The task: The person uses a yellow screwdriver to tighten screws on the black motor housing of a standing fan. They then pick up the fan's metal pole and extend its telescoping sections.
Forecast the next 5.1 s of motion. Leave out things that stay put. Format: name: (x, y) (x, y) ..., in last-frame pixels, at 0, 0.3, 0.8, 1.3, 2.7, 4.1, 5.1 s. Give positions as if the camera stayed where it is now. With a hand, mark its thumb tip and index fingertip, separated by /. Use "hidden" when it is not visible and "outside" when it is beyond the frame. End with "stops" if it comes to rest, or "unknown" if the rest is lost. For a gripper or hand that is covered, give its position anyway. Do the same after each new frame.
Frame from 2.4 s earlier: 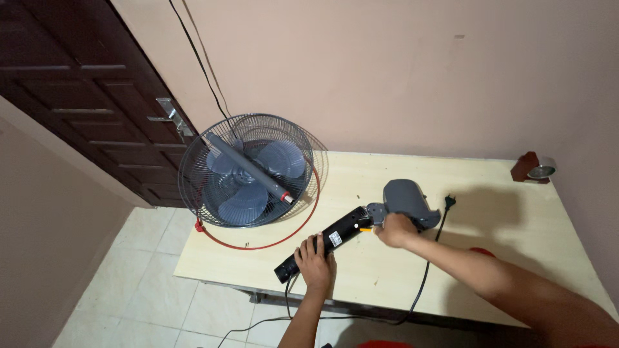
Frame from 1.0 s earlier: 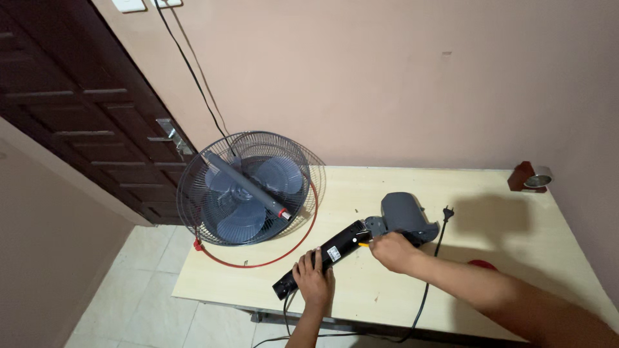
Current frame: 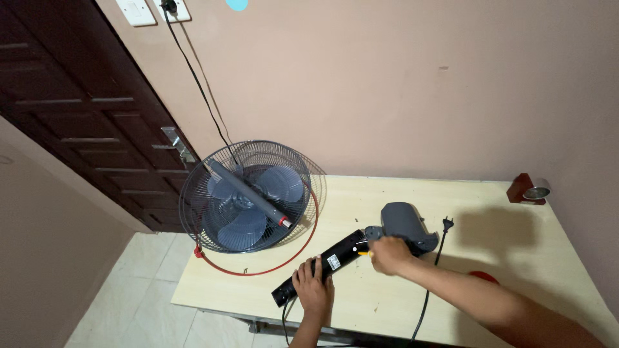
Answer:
yellow screwdriver: (369, 253) (373, 255) (370, 254) (373, 253) (380, 256) (388, 290) (348, 305)
left hand: (329, 279)/(317, 255) (329, 279)/(316, 256) (330, 280)/(317, 257) (329, 278)/(318, 256) (330, 278)/(318, 257) (313, 287)/(297, 268) (240, 272)/(241, 272)
right hand: (375, 256)/(376, 252) (383, 257)/(381, 253) (386, 261)/(385, 260) (376, 255)/(389, 262) (385, 260)/(393, 261) (394, 301)/(397, 298) (351, 316)/(352, 326)

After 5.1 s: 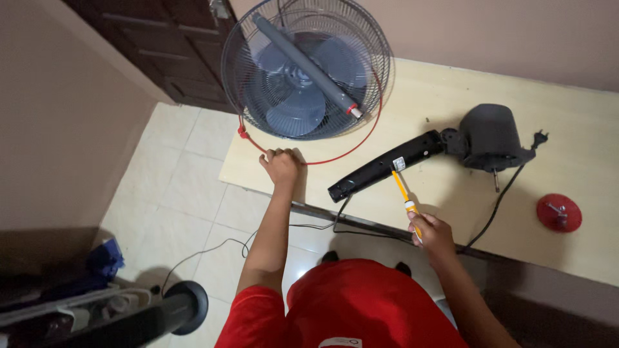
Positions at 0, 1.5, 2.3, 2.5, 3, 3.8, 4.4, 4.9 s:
yellow screwdriver: (409, 204) (413, 216) (435, 220) (436, 221) (425, 220) (414, 221) (408, 196) (408, 176)
small metal screw: hidden hidden (407, 183) (406, 183) (395, 184) (387, 182) (381, 167) (381, 165)
left hand: (291, 155)/(291, 155) (318, 171)/(316, 166) (394, 180)/(396, 174) (396, 180)/(399, 174) (389, 182)/(390, 177) (381, 182)/(383, 179) (373, 173)/(379, 173) (373, 182)/(355, 157)
right hand: (411, 214)/(409, 223) (416, 225)/(414, 231) (443, 233)/(438, 230) (445, 233)/(438, 229) (433, 233)/(428, 229) (420, 230)/(416, 236) (417, 214)/(424, 201) (418, 186)/(419, 172)

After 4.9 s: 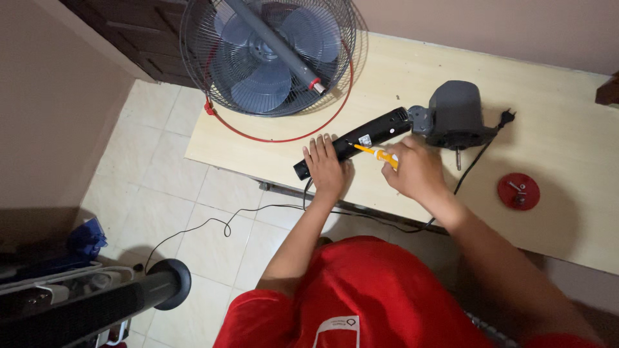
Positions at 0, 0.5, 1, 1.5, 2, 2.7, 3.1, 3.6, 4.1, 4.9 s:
yellow screwdriver: (378, 154) (373, 152) (369, 152) (369, 153) (368, 152) (365, 153) (370, 152) (370, 156) (373, 159) (368, 157)
right hand: (387, 164)/(388, 150) (381, 161)/(381, 147) (374, 163)/(377, 152) (372, 163)/(378, 154) (372, 161)/(376, 154) (368, 160)/(375, 156) (374, 160)/(377, 153) (374, 163)/(377, 160) (378, 165)/(382, 163) (370, 165)/(373, 160)

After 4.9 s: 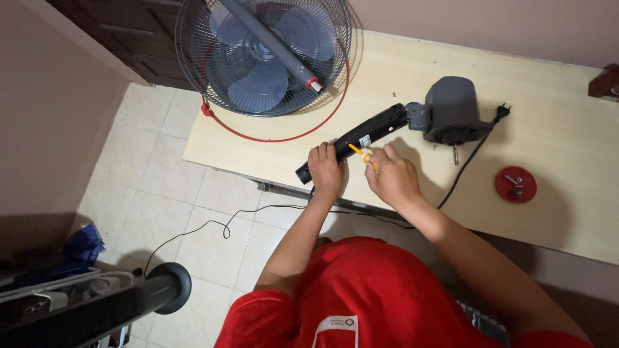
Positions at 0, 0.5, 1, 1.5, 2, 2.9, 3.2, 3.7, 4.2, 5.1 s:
yellow screwdriver: (367, 157) (363, 158) (365, 157) (369, 158) (375, 160) (372, 166) (374, 165) (379, 162) (375, 158) (358, 137)
right hand: (369, 164)/(372, 159) (366, 166)/(370, 162) (366, 164)/(370, 157) (372, 163)/(378, 163) (382, 161)/(387, 163) (389, 171)/(388, 174) (383, 180)/(389, 169) (387, 176)/(401, 158) (392, 175)/(398, 161) (369, 144)/(360, 126)

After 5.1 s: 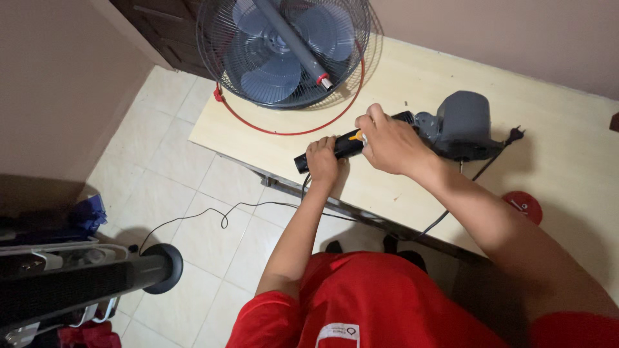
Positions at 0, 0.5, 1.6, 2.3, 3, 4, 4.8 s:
right hand: (370, 144)/(363, 125) (371, 155)/(366, 134) (366, 164)/(365, 151) (356, 146)/(365, 140) (359, 151)/(354, 135) (344, 151)/(361, 139) (359, 155)/(367, 137)

